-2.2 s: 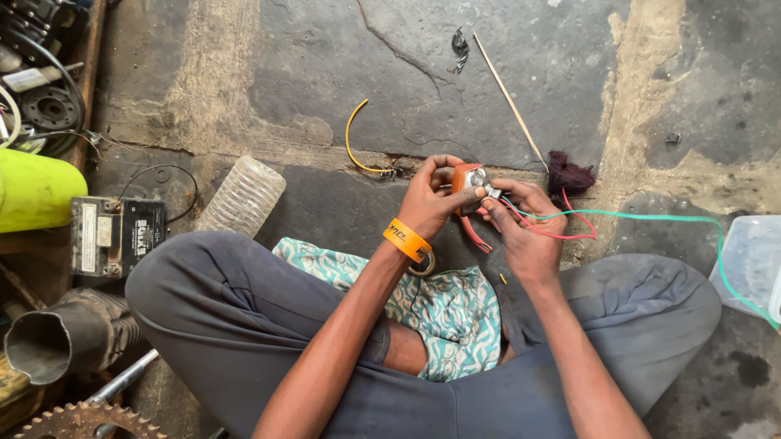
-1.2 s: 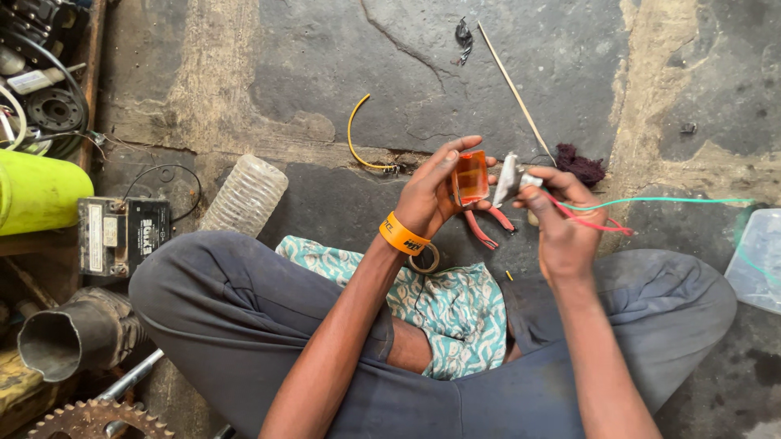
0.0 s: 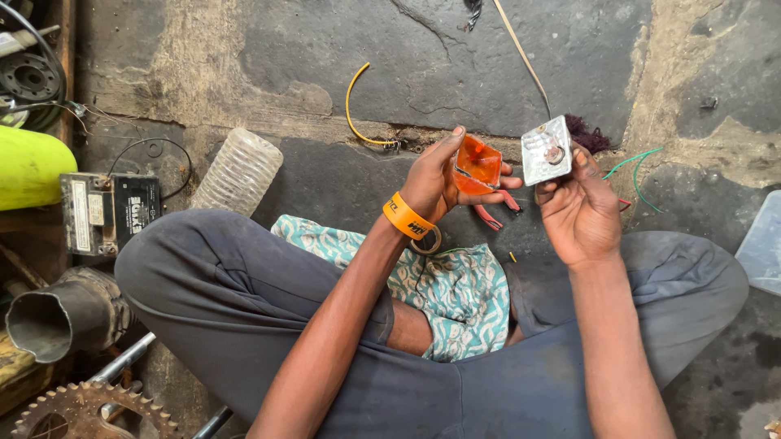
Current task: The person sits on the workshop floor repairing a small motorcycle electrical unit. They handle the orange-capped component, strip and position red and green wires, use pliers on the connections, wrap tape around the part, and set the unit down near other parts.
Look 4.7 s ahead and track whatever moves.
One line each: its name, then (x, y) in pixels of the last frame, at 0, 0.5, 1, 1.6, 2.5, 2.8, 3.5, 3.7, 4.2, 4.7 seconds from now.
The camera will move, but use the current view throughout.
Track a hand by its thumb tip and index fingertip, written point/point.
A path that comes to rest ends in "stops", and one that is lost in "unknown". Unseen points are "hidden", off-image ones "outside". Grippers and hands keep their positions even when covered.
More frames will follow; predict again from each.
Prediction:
silver reflector socket with red and green wires: (547, 151) (522, 160) (504, 161) (502, 164) (505, 169) (493, 179) (487, 189) (486, 190) (470, 165) hidden
left hand: (455, 127)/(494, 151) (468, 139)/(485, 139) (474, 155)/(484, 129) (475, 162)/(486, 133) (482, 178)/(504, 130) (466, 170)/(503, 139) (467, 177)/(507, 160) (467, 179)/(509, 162) (497, 160)/(495, 152) (447, 154)/(425, 130)
right hand: (586, 156)/(571, 147) (547, 168)/(545, 151) (513, 179)/(529, 159) (513, 188)/(522, 162) (514, 193)/(519, 165) (496, 204)/(504, 174) (474, 216)/(490, 184) (471, 217)/(494, 187) (485, 201)/(497, 182) (472, 213)/(470, 207)

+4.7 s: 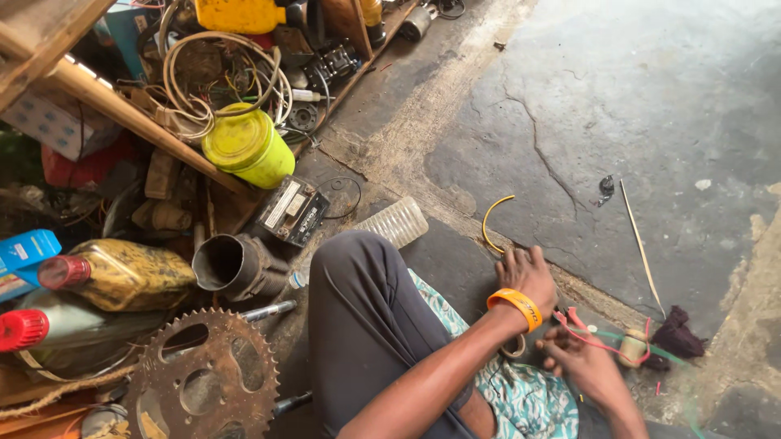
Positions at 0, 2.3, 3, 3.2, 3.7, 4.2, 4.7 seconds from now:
black studded metal part: (333, 63) hidden (543, 201) (521, 220) (524, 214) (540, 217) (542, 218)
left hand: (547, 285)/(536, 259) (400, 43)/(382, 35) (521, 220)/(534, 207) (483, 239)/(519, 190) (523, 247)/(507, 204) (526, 251)/(528, 204) (526, 253)/(529, 207)
right hand: (546, 346)/(545, 341) (545, 376)/(545, 378) (542, 365)/(540, 366) (536, 362)/(534, 364) stops

